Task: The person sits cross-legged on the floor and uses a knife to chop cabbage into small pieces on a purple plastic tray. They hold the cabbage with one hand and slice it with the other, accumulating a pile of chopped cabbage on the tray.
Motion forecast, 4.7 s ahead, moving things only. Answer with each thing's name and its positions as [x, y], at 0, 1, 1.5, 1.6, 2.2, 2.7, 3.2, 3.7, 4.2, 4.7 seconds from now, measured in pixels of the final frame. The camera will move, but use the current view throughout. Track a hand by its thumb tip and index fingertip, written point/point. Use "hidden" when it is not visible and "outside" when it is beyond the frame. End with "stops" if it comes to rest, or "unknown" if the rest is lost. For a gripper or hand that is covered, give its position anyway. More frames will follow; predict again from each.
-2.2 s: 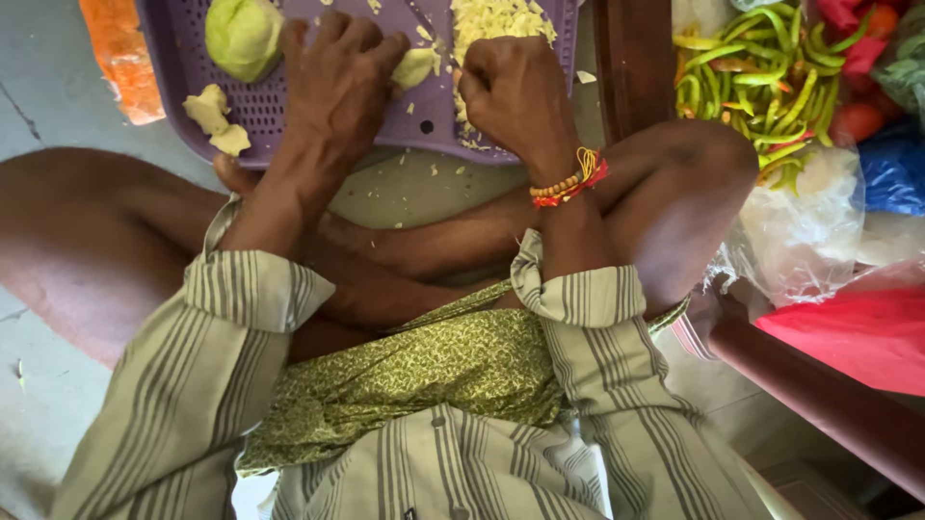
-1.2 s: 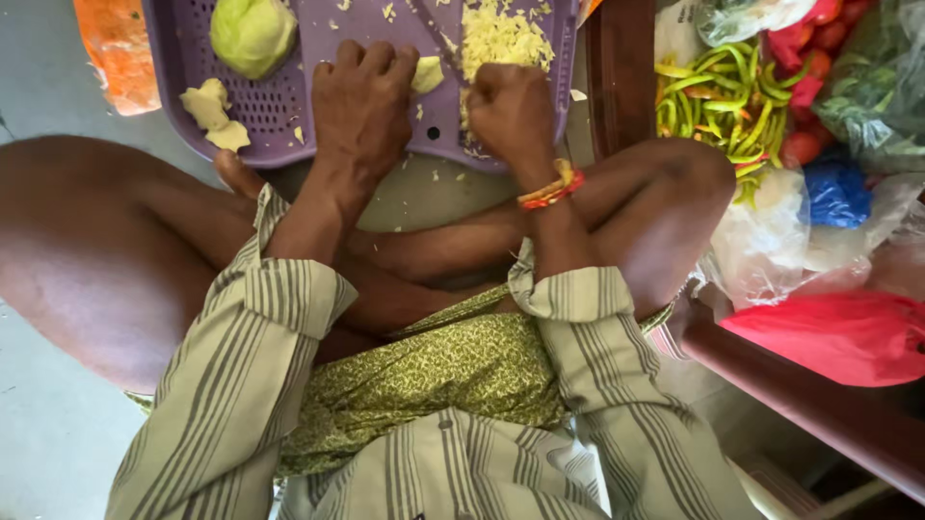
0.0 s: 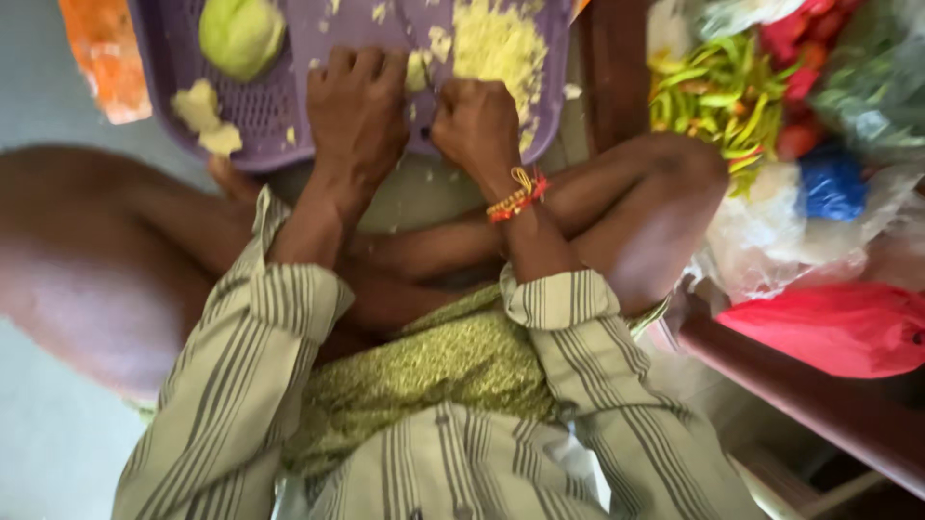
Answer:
small cabbage wedge: [413, 71] [403, 66] [398, 66] [398, 64] [399, 72] [402, 85] [399, 90] [399, 86] [397, 95] [394, 86]
knife: [426, 69] [427, 64] [413, 64] [412, 67] [418, 65] [419, 61] [420, 70] [417, 76] [413, 87] [425, 71]
left hand: [393, 95]/[401, 60] [401, 89]/[386, 59] [401, 95]/[387, 59] [397, 94]/[383, 47] [400, 94]/[389, 50] [393, 105]/[396, 64] [395, 106]/[404, 72] [389, 108]/[397, 72] [393, 109]/[395, 74] [393, 108]/[383, 74]
right hand: [443, 98]/[445, 101] [450, 102]/[458, 106] [428, 102]/[422, 99] [429, 103]/[429, 105] [438, 100]/[442, 103] [446, 98]/[455, 108] [436, 105]/[438, 105] [433, 108]/[432, 107] [427, 121]/[426, 122] [453, 108]/[457, 113]

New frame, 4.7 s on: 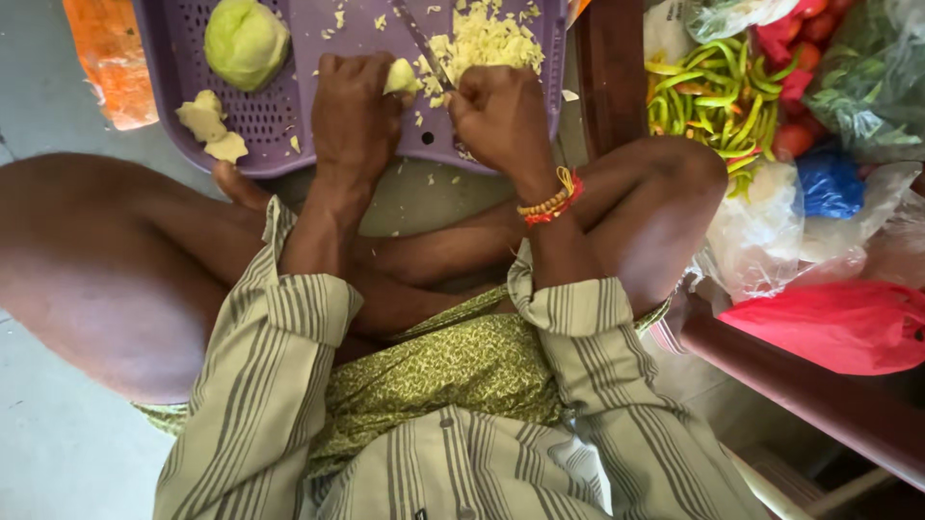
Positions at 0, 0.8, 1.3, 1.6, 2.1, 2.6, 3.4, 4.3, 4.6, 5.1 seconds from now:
small cabbage wedge: [400, 78] [392, 66] [402, 75] [397, 71] [396, 57] [395, 60] [399, 61] [406, 73] stops
knife: [432, 62] [413, 71] [421, 71] [410, 71] [431, 59] [431, 65] [423, 64] [427, 66] [439, 55] [420, 64]
left hand: [400, 100]/[390, 66] [404, 93]/[376, 27] [387, 92]/[392, 62] [388, 90]/[394, 60] [396, 83]/[385, 52] [396, 80]/[381, 52] [391, 83]/[393, 52] [383, 77]/[408, 50] [389, 83]/[402, 53] [391, 77]/[403, 48]
right hand: [460, 100]/[465, 105] [426, 110]/[429, 111] [443, 101]/[443, 106] [425, 109]/[424, 114] [456, 93]/[449, 102] [449, 98]/[461, 111] [438, 102]/[444, 111] [434, 101]/[442, 109] [457, 95]/[475, 106] [426, 102]/[425, 116]

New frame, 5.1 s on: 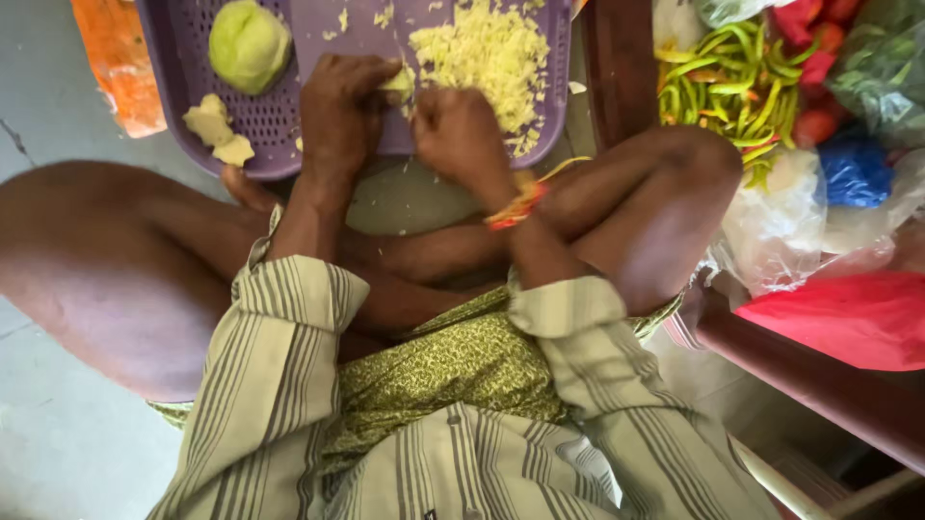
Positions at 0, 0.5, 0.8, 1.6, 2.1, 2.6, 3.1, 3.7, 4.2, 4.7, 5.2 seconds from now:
small cabbage wedge: [396, 81] [392, 75] [392, 79] [388, 74] [386, 62] [381, 59] [375, 66] [381, 70] [385, 65] [384, 69] [381, 86]
left hand: [385, 89]/[393, 61] [386, 91]/[389, 59] [388, 91]/[387, 61] [372, 103]/[378, 58] [374, 79]/[372, 42] [379, 73]/[364, 45] [377, 74]/[366, 55] [365, 92]/[374, 53] [369, 92]/[378, 52] [362, 86]/[380, 54] [362, 91]/[385, 68]
right hand: [419, 112]/[420, 125] [413, 112]/[419, 118] [418, 106]/[426, 113] [417, 106]/[418, 112] [412, 120]/[414, 121] [413, 115]/[420, 120] [425, 113]/[426, 121] [446, 103]/[454, 113] [411, 105]/[409, 107] [408, 118]/[410, 124] [429, 119]/[432, 124]

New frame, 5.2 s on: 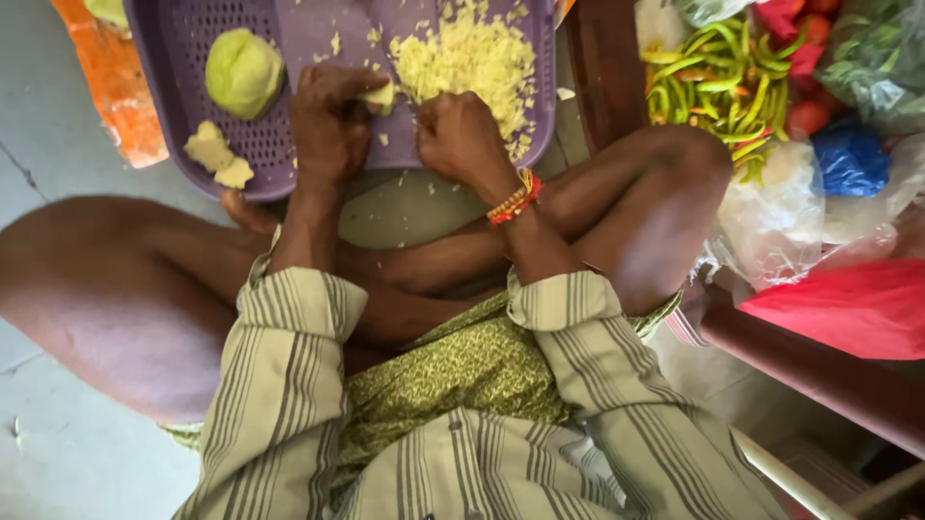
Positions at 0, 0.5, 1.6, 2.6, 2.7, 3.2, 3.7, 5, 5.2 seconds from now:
small cabbage wedge: [377, 97] [373, 96] [387, 91] [379, 79] [379, 78] [383, 79] [395, 88] [391, 98] hidden
knife: [408, 90] [407, 92] [422, 71] [413, 84] [400, 99] [410, 84] [415, 86] [445, 83] [450, 80]
pile of chopped cabbage: [468, 68] [468, 68] [468, 68] [468, 68] [468, 68] [468, 68] [468, 68] [468, 68] [449, 78]
left hand: [359, 102]/[380, 80] [356, 100]/[376, 80] [382, 98]/[370, 97] [389, 89]/[383, 85] [385, 92]/[380, 80] [386, 97]/[384, 86] [384, 109]/[392, 90] [382, 116]/[387, 103] [376, 110]/[385, 99]
right hand: [426, 127]/[429, 132] [425, 125]/[423, 131] [452, 109]/[454, 115] [424, 115]/[419, 123] [410, 128]/[412, 134] [428, 123]/[419, 124] [431, 118]/[432, 122] [472, 107]/[473, 111] [476, 100]/[489, 105]

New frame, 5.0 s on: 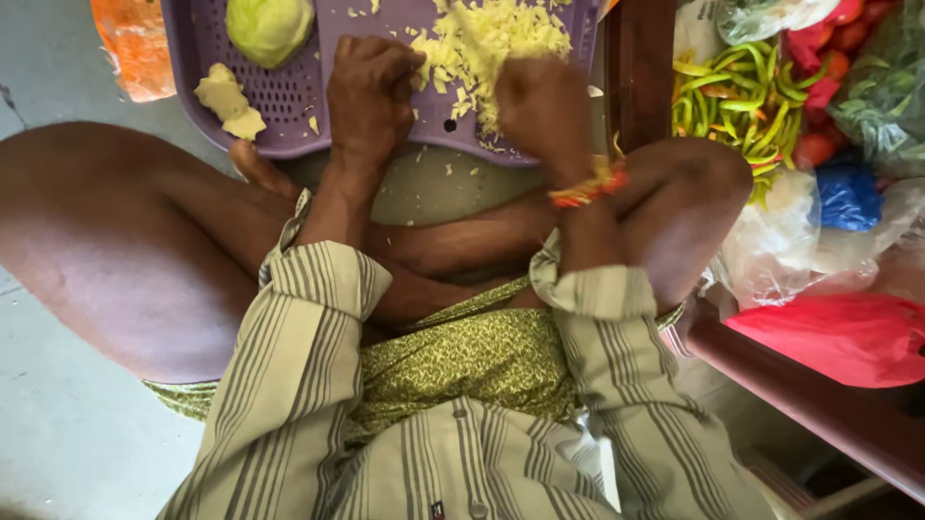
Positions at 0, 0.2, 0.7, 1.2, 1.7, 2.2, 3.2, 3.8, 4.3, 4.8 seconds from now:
knife: [478, 52] [485, 50] [471, 51] [455, 61] [456, 53] [440, 69] [440, 69] [435, 73] [436, 54] [428, 79]
right hand: [502, 83]/[502, 87] [509, 76]/[522, 84] [484, 109]/[485, 111] [482, 91]/[486, 94] [474, 104]/[471, 105] [462, 103]/[460, 106] [456, 97]/[464, 108] [442, 115]/[451, 126] [442, 101]/[454, 112] [446, 114]/[450, 119]

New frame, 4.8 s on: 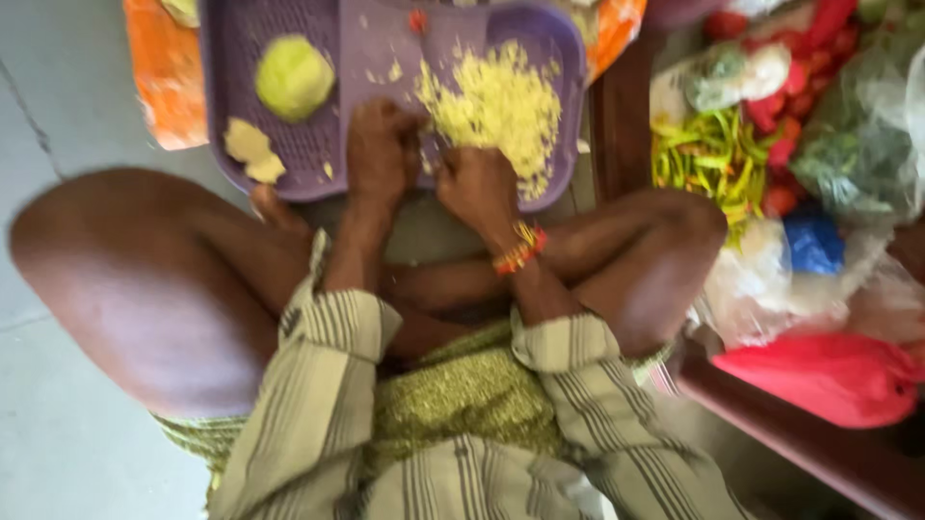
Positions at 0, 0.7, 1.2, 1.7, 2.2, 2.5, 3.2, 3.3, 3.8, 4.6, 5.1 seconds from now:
knife: [434, 123] [435, 125] [450, 108] [472, 91] [468, 92] [452, 96] [463, 87] [454, 86] [476, 95] [496, 91] [510, 54]
pile of chopped cabbage: [496, 107] [496, 107] [496, 107] [496, 107] [496, 107] [496, 107] [496, 107] [496, 107] [496, 107] [496, 107] [478, 100]
left hand: [420, 123]/[427, 114] [416, 124]/[416, 119] [407, 120]/[408, 111] [424, 130]/[415, 110] [428, 102]/[429, 70] [429, 98]/[424, 70] [429, 89]/[425, 88] [438, 104]/[434, 101] [440, 35]/[462, 32] [497, 100]/[500, 85] [482, 123]/[399, 46]
right hand: [449, 153]/[451, 158] [434, 160]/[439, 164] [456, 151]/[456, 154] [486, 131]/[491, 137] [482, 130]/[488, 141] [461, 140]/[465, 141] [472, 130]/[475, 132] [469, 137]/[476, 137] [491, 128]/[510, 142] [505, 104]/[518, 110] [532, 69]/[550, 87]

